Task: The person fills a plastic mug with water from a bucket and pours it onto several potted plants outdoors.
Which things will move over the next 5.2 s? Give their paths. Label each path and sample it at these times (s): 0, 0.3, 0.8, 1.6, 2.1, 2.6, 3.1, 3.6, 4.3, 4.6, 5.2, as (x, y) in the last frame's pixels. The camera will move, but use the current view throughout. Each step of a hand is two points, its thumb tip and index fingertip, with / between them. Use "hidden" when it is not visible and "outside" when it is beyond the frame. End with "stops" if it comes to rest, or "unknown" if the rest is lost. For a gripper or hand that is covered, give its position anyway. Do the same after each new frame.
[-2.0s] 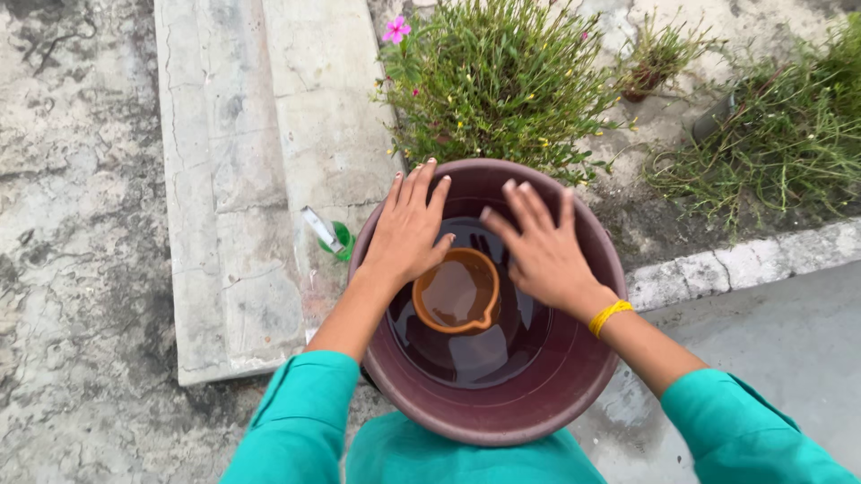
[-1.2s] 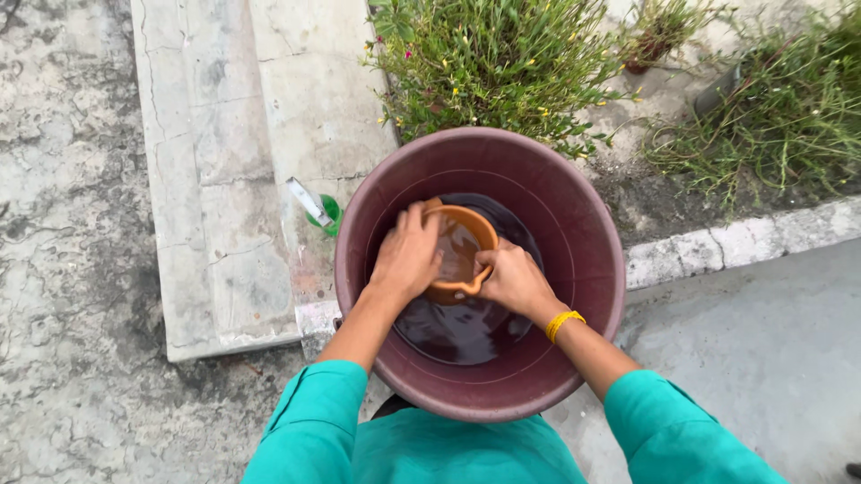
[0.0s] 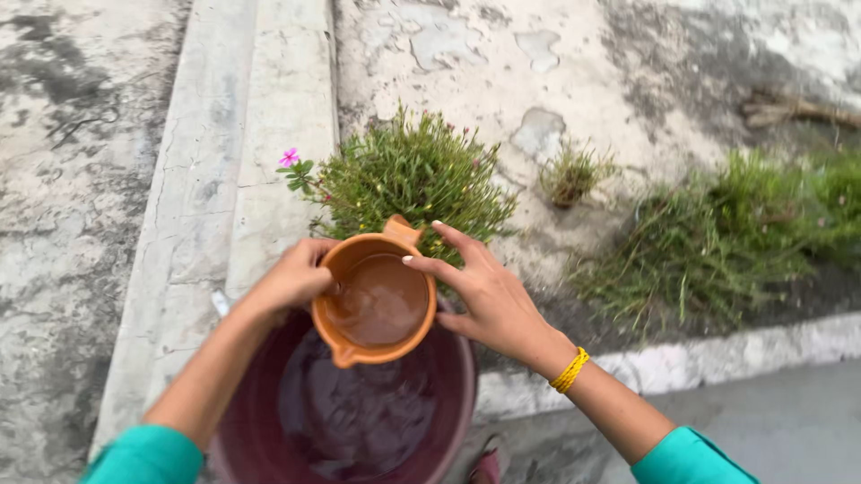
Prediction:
orange plastic mug: (375, 297) (428, 288) (525, 290) (499, 226) (540, 178) (463, 167) (503, 161) (451, 140) (463, 130) (491, 127) (565, 147)
left hand: (334, 285)/(358, 263) (390, 252)/(418, 239) (526, 243)/(537, 227) (368, 218)/(373, 210) (402, 191)/(353, 196) (409, 217)/(403, 209) (383, 183)/(389, 179) (417, 172)/(419, 183) (393, 170)/(397, 159) (384, 191)/(388, 185) (511, 262)/(530, 239)
right hand: (441, 318)/(409, 261) (480, 320)/(463, 266) (573, 327)/(564, 286) (531, 274)/(538, 242) (569, 230)/(575, 197) (498, 205)/(497, 171) (537, 194)/(539, 164) (492, 172)/(493, 144) (497, 164)/(500, 135) (520, 156)/(524, 128) (595, 194)/(601, 155)

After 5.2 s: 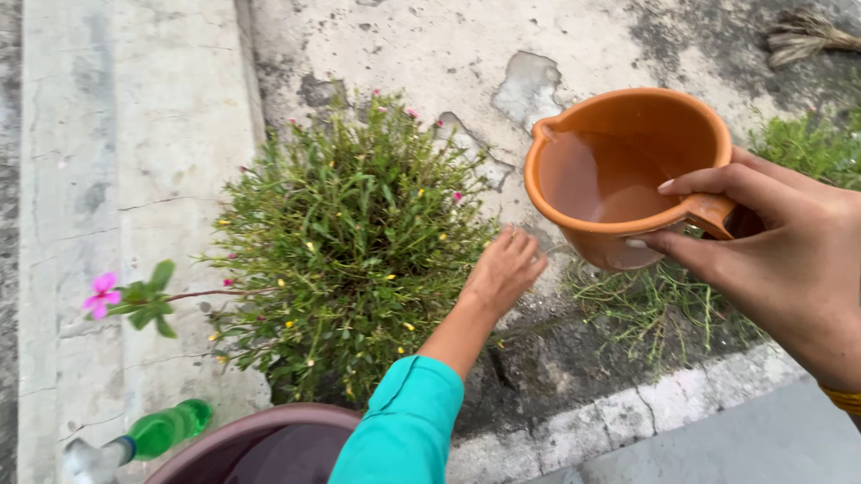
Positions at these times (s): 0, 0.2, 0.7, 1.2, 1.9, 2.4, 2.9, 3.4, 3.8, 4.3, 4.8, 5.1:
orange plastic mug: (627, 175) (657, 187) (648, 199) (569, 203) (612, 199) (583, 215) (598, 212) (525, 205) (448, 164) (377, 167) (335, 165) (356, 175)
left hand: (519, 273)/(542, 244) (487, 259)/(502, 227) (461, 191)/(466, 189) (420, 195)/(420, 201) (469, 197)/(464, 193) (442, 226)/(453, 220) (447, 216)/(444, 213) (433, 221)/(427, 184) (405, 224)/(399, 190) (331, 209)/(320, 192) (292, 184)/(271, 160) (310, 177)/(287, 145)
right hand: (662, 243)/(678, 183) (691, 250)/(707, 200) (683, 258)/(698, 209) (603, 262)/(617, 224) (648, 246)/(662, 208) (630, 263)/(637, 226) (645, 259)/(654, 225) (568, 253)/(571, 216) (478, 200)/(483, 141) (399, 182)/(393, 128) (370, 155)/(360, 109) (398, 187)/(392, 126)

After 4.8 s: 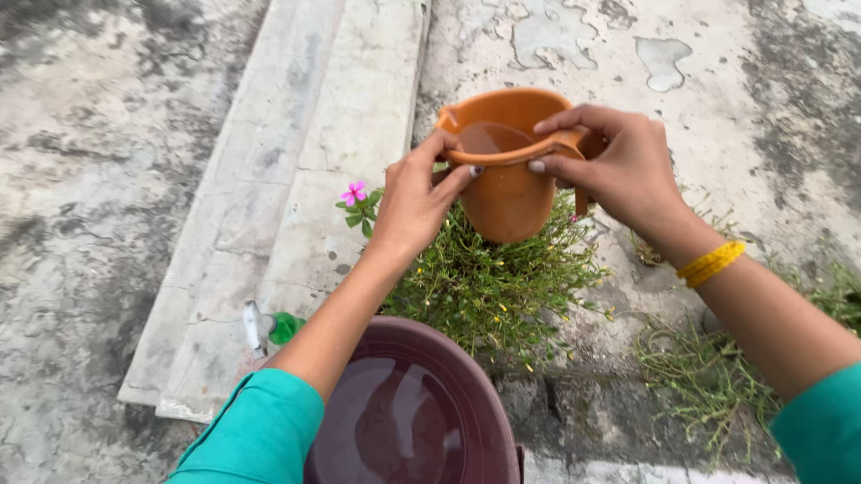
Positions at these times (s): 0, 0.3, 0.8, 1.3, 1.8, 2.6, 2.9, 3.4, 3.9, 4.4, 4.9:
orange plastic mug: (507, 163) (522, 172) (553, 174) (488, 124) (439, 113) (435, 131) (441, 140) (418, 153) (410, 140) (447, 128) (440, 119)
left hand: (472, 169)/(460, 151) (490, 166)/(481, 142) (512, 165)/(500, 141) (494, 201)/(413, 86) (467, 158)/(379, 50) (448, 169)/(376, 43) (468, 152)/(377, 26) (439, 154)/(368, 46) (432, 143)/(358, 30) (467, 130)/(398, 17) (461, 124)/(386, 7)
right hand: (540, 159)/(539, 129) (554, 186)/(556, 146) (592, 175)/(597, 167) (525, 120)/(532, 115) (499, 109)/(488, 107) (489, 112)/(506, 116) (479, 122)/(496, 125) (450, 117)/(461, 127) (443, 102)/(456, 114) (480, 89)/(496, 103) (472, 81)/(488, 92)

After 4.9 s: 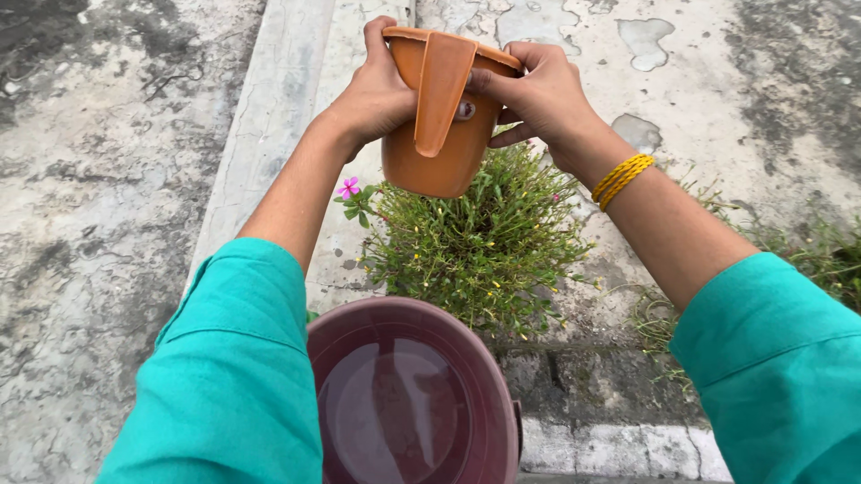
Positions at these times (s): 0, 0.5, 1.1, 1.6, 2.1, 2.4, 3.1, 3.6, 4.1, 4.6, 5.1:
orange plastic mug: (441, 113) (464, 113) (517, 118) (535, 129) (552, 145) (531, 149) (479, 152) (427, 153) (439, 159) (486, 155) (513, 152)
left hand: (462, 116)/(383, 14) (485, 117)/(407, 16) (538, 121)/(469, 22) (563, 131)/(496, 37) (578, 147)/(520, 55) (555, 151)/(495, 52) (499, 153)/(438, 58) (440, 152)/(377, 63) (455, 159)/(400, 69) (504, 158)/(445, 59) (531, 156)/(474, 56)
right hand: (469, 75)/(485, 84) (494, 74)/(501, 83) (551, 81)/(554, 88) (575, 93)/(578, 100) (596, 112)/(593, 120) (574, 115)/(574, 122) (513, 116)/(518, 125) (450, 115)/(457, 123) (466, 121)/(475, 128) (520, 117)/(525, 131) (551, 114)/(553, 125)

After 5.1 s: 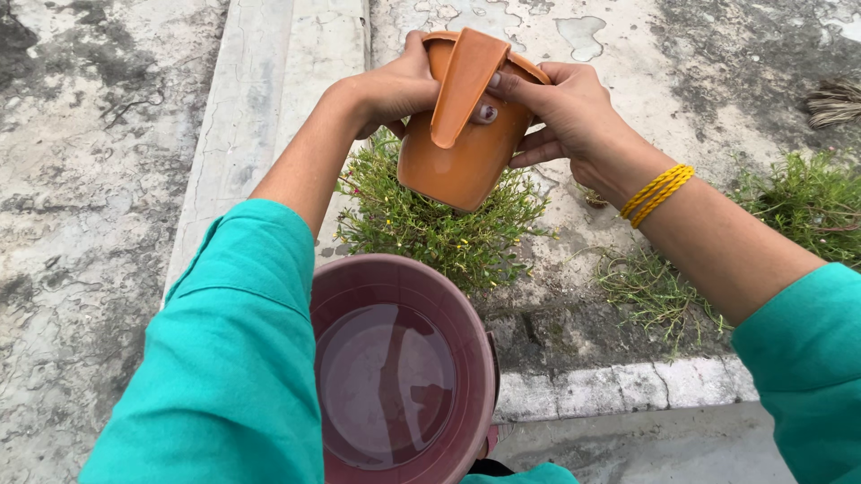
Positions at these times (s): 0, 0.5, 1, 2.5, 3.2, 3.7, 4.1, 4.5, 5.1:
orange plastic mug: (465, 121) (472, 122) (452, 120) (476, 115) (464, 105) (453, 100) (445, 85) (410, 88) (399, 92)
left hand: (482, 121)/(423, 36) (489, 118)/(419, 36) (469, 116)/(398, 37) (494, 109)/(420, 37) (438, 77)/(431, 20) (442, 82)/(445, 18) (424, 57)/(415, 11) (384, 56)/(374, 1) (357, 58)/outside
right hand: (494, 77)/(500, 92) (504, 78)/(505, 92) (478, 75)/(486, 91) (504, 71)/(508, 88) (484, 64)/(496, 82) (478, 64)/(495, 83) (501, 61)/(512, 61) (469, 62)/(474, 81) (455, 65)/(462, 85)

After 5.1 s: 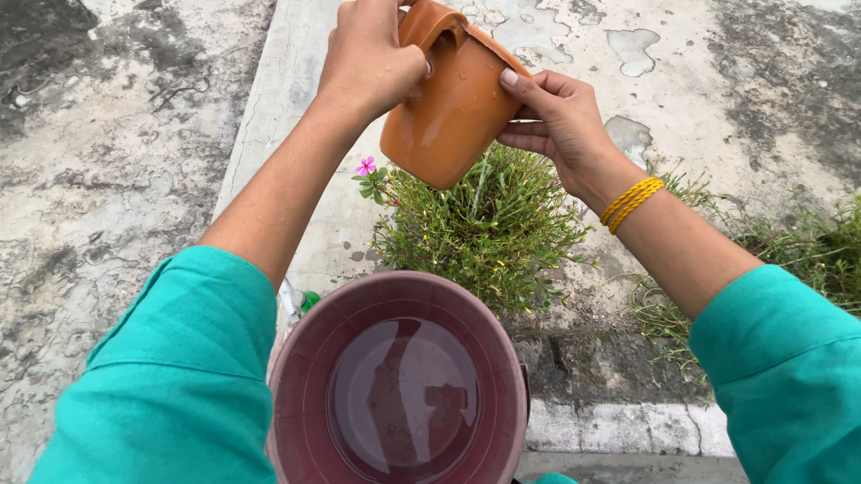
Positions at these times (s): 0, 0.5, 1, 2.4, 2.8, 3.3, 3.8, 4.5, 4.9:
orange plastic mug: (451, 100) (449, 102) (454, 102) (473, 108) (459, 113) (443, 117) (423, 119) (455, 118) (472, 121)
left hand: (413, 64)/(419, 2) (410, 65)/(417, 6) (414, 67)/(424, 5) (440, 70)/(443, 24) (424, 80)/(427, 20) (408, 84)/(411, 23) (383, 85)/(383, 23) (422, 88)/(426, 31) (440, 89)/(445, 36)
right hand: (511, 76)/(515, 96) (510, 77)/(512, 100) (515, 78)/(516, 103) (534, 82)/(536, 107) (519, 86)/(520, 111) (501, 88)/(504, 112) (478, 88)/(484, 113) (511, 88)/(516, 113) (530, 95)/(534, 118)

